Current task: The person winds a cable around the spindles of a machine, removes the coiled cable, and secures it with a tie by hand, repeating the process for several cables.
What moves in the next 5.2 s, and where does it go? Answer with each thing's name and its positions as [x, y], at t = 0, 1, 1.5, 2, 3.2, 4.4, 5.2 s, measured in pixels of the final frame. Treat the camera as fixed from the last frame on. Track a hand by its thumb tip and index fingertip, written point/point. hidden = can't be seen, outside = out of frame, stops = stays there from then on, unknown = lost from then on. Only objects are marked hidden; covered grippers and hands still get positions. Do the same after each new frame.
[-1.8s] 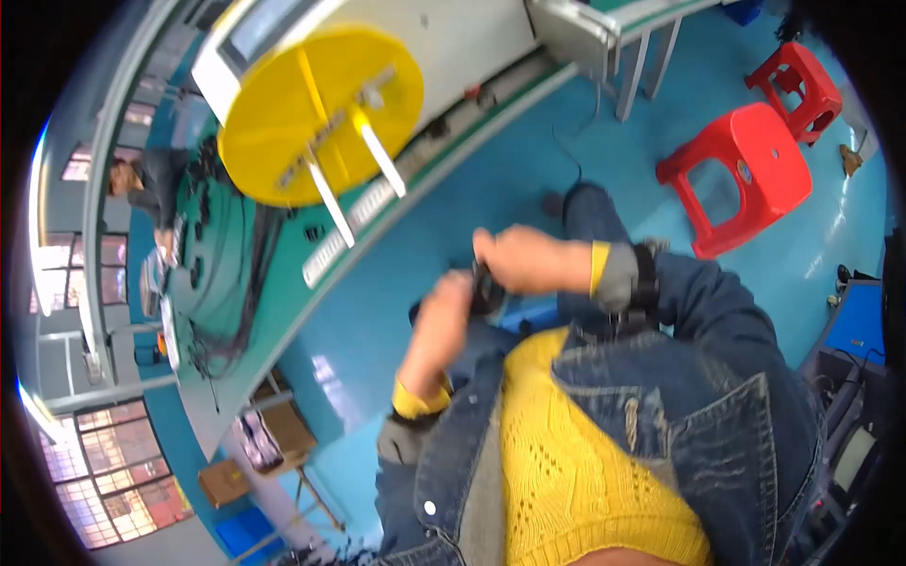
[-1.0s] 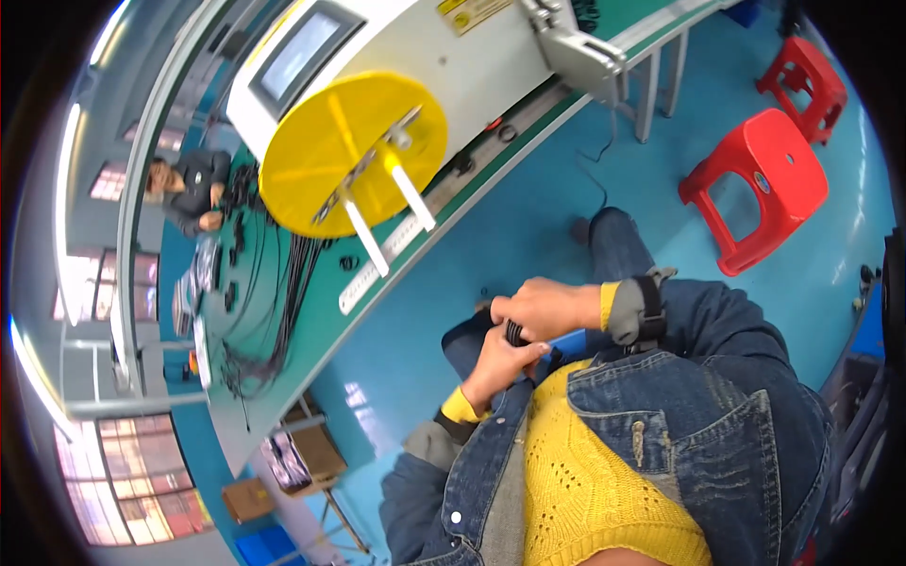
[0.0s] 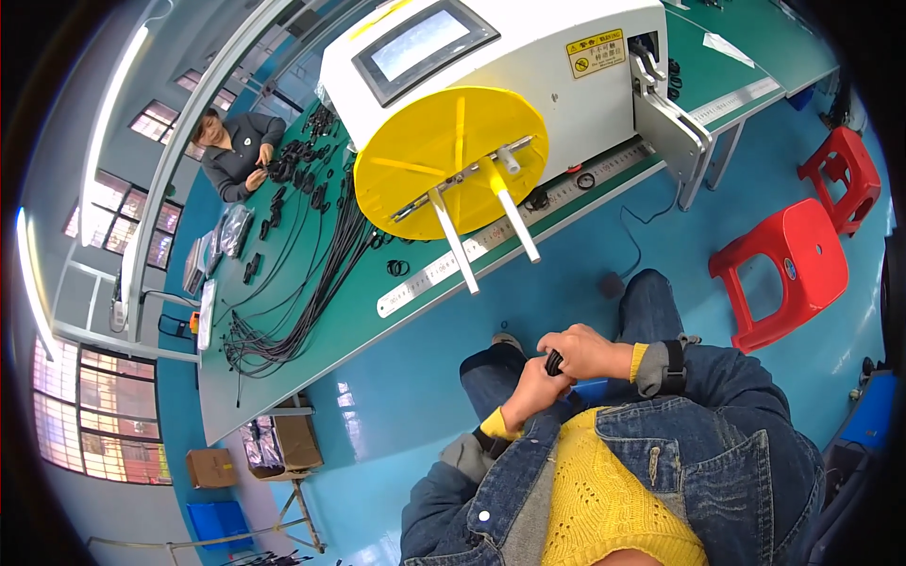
black cable: [553, 362] [521, 344] [504, 308] [464, 280] [490, 260] [502, 275] [471, 242]
small black elastic tie: [585, 181] [583, 178] [562, 192] [497, 272] [523, 247] [529, 253] [557, 223]
left hand: [576, 373]/[571, 378] [544, 345]/[544, 348] [532, 303]/[536, 307] [485, 266]/[490, 271] [516, 250]/[515, 252] [528, 264]/[529, 261] [492, 227]/[496, 231]
right hand: [553, 362]/[547, 350] [593, 186]/[594, 175] [572, 193]/[571, 193] [500, 270]/[501, 274] [530, 243]/[529, 243] [536, 248]/[534, 243] [560, 218]/[560, 220]

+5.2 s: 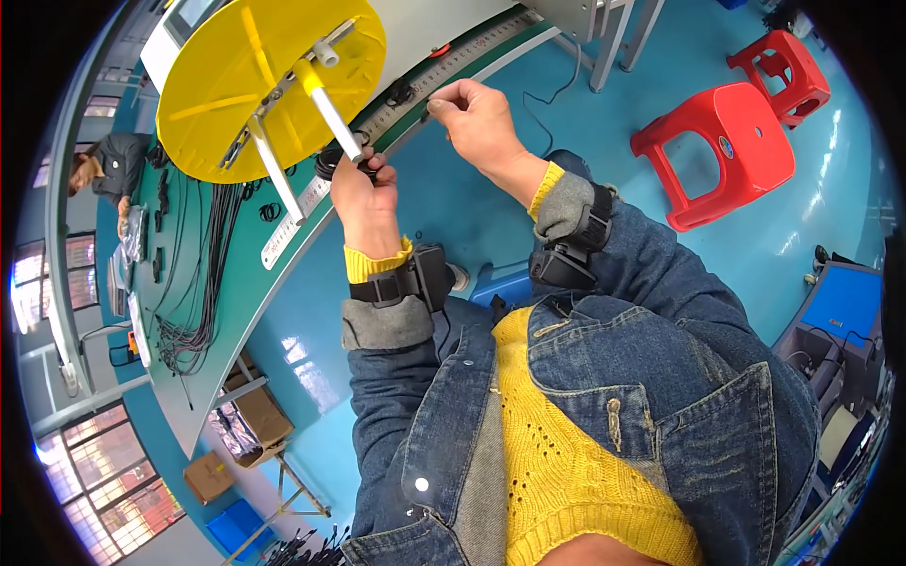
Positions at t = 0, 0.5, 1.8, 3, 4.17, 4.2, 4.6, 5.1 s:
black cable: [334, 161] [331, 202] [427, 268] [456, 253] [469, 274] [469, 272] [465, 264] [472, 258]
small black elastic tie: [426, 115] [422, 160] [436, 254] [457, 228] hidden hidden hidden hidden
left hand: [353, 139]/[360, 142] [354, 182]/[361, 183] [455, 289]/[463, 270] [452, 256]/[460, 257] [455, 280]/[491, 275] [458, 277]/[489, 272] [504, 285]/[493, 281] [475, 266]/[489, 264]
right hand: [427, 108]/[428, 111] [427, 148]/[432, 150] [460, 259]/[455, 255] [445, 248]/[455, 241] [472, 258]/[467, 244] [473, 257]/[469, 243] [473, 271]/[474, 255] [448, 238]/[474, 237]

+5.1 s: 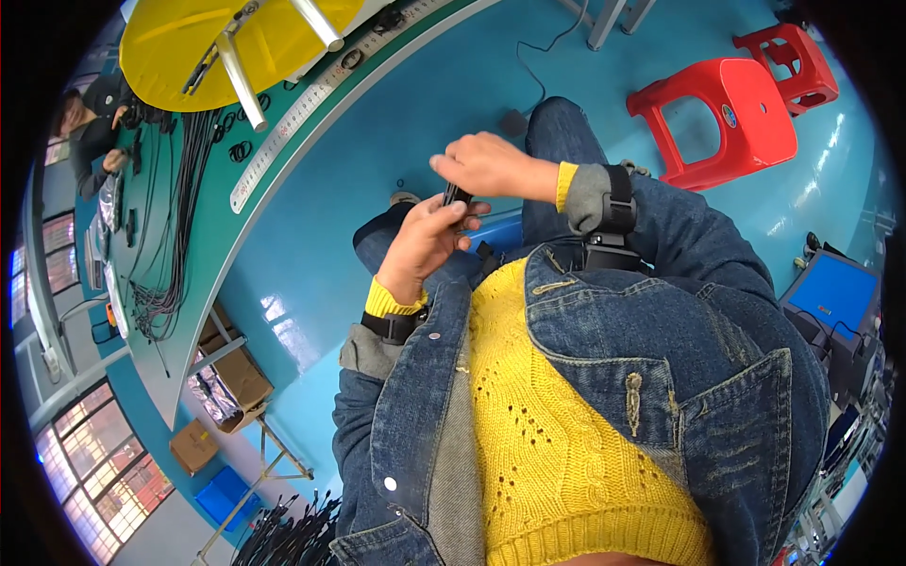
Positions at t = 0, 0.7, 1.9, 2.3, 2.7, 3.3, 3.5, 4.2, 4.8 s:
black cable: [457, 198] [372, 232] [138, 136] [138, 136] hidden hidden hidden hidden hidden
black cable: hidden hidden [88, 216] [276, 305] [329, 231] [250, 46] [255, 20] [221, 67] [261, 49]
left hand: [460, 205]/[475, 204] [389, 232]/[407, 235] [86, 254]/[81, 252] [261, 306]/[260, 293] [378, 219]/[365, 188] [222, 79]/[227, 73] [224, 62]/[230, 59] [208, 99]/[203, 88] [226, 117]/[208, 92]
right hand: [432, 175]/[459, 176] [428, 180]/[457, 194] [482, 176]/[497, 176] [363, 201]/[334, 187] [380, 213]/[373, 192] [356, 11]/outside [340, 5]/outside [534, 68]/[542, 73] [507, 93]/[516, 98]

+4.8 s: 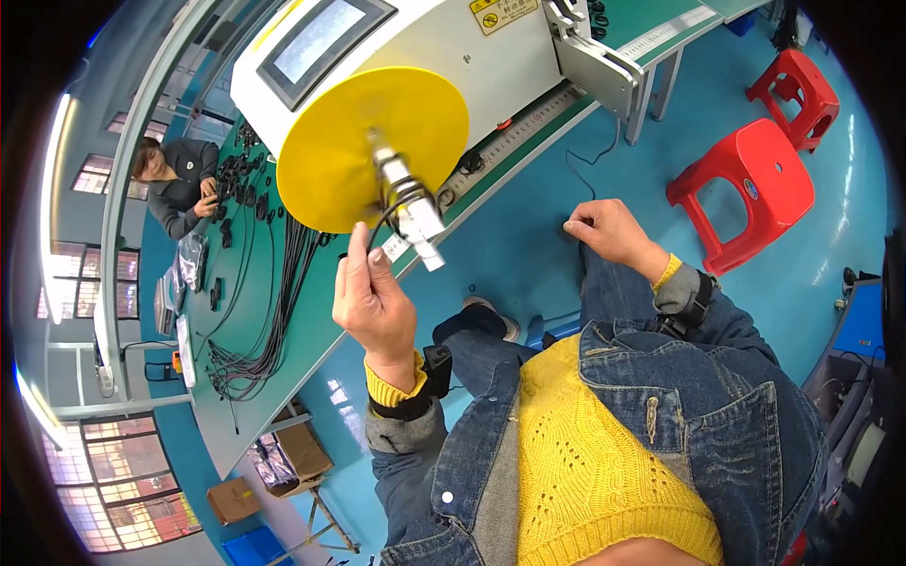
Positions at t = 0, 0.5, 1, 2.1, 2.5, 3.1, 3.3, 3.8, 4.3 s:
black cable: [401, 198] [426, 198] [424, 206] [471, 261] [489, 285] [511, 301] [510, 311] [506, 302] [460, 281]
left hand: [376, 247]/[360, 224] [410, 220]/[387, 188] [403, 224]/[367, 182] [467, 272]/[438, 252] [494, 294]/[482, 272] [536, 313]/[538, 317] [530, 308]/[535, 321] [523, 308]/[523, 314] [480, 274]/[483, 274]
right hand: [570, 224]/[577, 226] [502, 223]/[506, 212] [435, 222]/[436, 126] [466, 258]/[468, 233] [490, 279]/[490, 267] [517, 297]/[515, 292] [517, 297]/[515, 302] [517, 291]/[509, 279] [453, 211]/[452, 208]

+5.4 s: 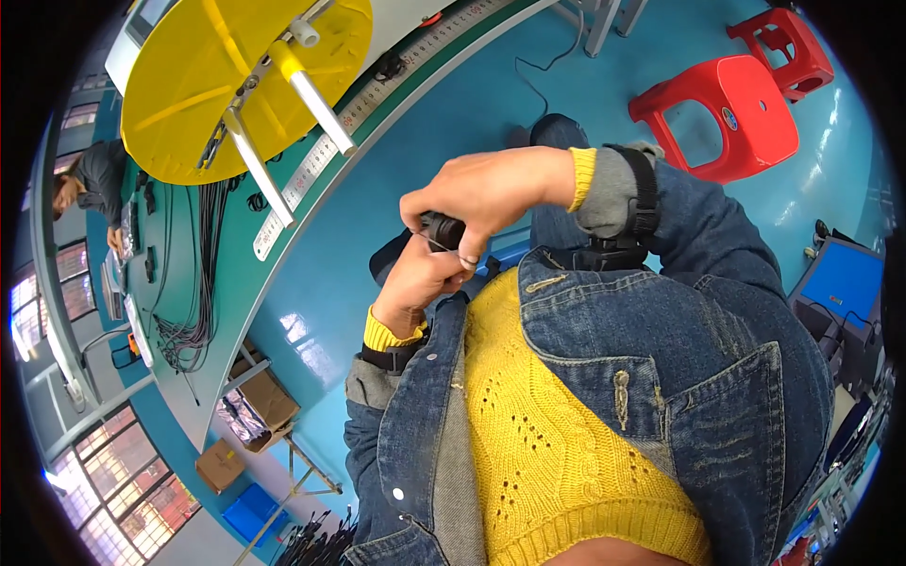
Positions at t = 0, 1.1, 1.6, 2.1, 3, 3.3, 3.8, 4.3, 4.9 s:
black cable: [444, 232] [425, 231] [437, 245] [424, 235] hidden hidden hidden hidden hidden
black cable: hidden hidden hidden hidden [205, 191] [117, 254] [292, 271] [303, 204] [260, 84]
left hand: [469, 252]/[463, 249] [473, 244]/[467, 248] [410, 227]/[450, 228] [463, 240]/[455, 234] [197, 201]/[191, 207] [127, 250]/[123, 242] [267, 312]/[270, 301] [257, 284]/[260, 269] [244, 147]/[236, 132]
right hand: [451, 233]/[421, 222] [421, 238]/[446, 235] [404, 207]/[437, 224] [404, 252]/[427, 231] [475, 221]/[487, 219] [465, 222]/[477, 217] [444, 161]/[396, 131] [445, 98]/[426, 55] [359, 50]/[371, 45]

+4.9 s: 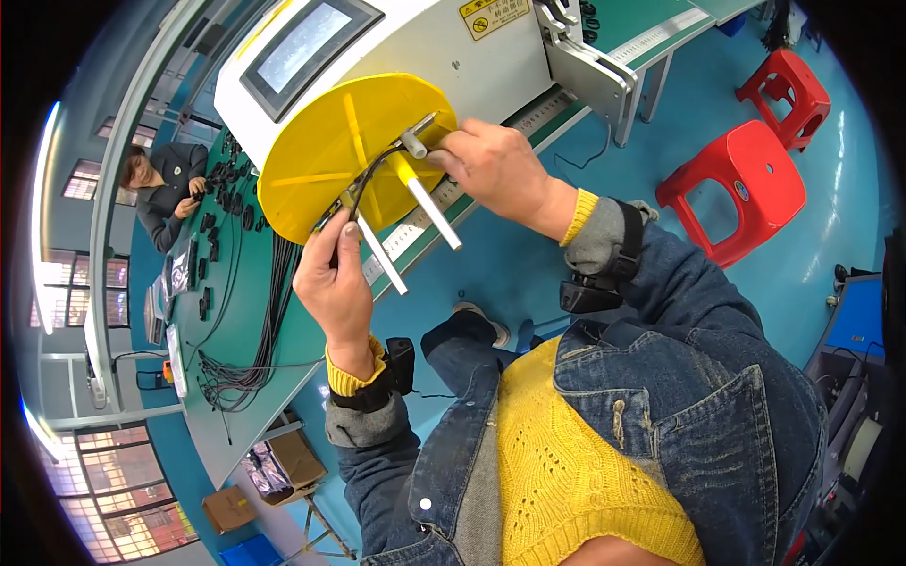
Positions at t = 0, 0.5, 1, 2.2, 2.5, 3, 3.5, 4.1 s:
black cable: [365, 177] [355, 201] [383, 205] [408, 220] [413, 224] [486, 305] [498, 322] [506, 322]
left hand: [350, 227]/[343, 213] [341, 254]/[331, 239] [363, 267]/[347, 245] [399, 244]/[354, 198] [410, 240]/[386, 214] [494, 320]/[471, 310] [527, 322]/[524, 323] [535, 332]/[520, 327]
right hand: [443, 162]/[452, 159] [544, 227]/[552, 228] [536, 250]/[541, 248] [418, 245]/[408, 133] [415, 236]/[420, 170] [491, 303]/[493, 278] [505, 309]/[504, 291] [510, 310]/[511, 298]

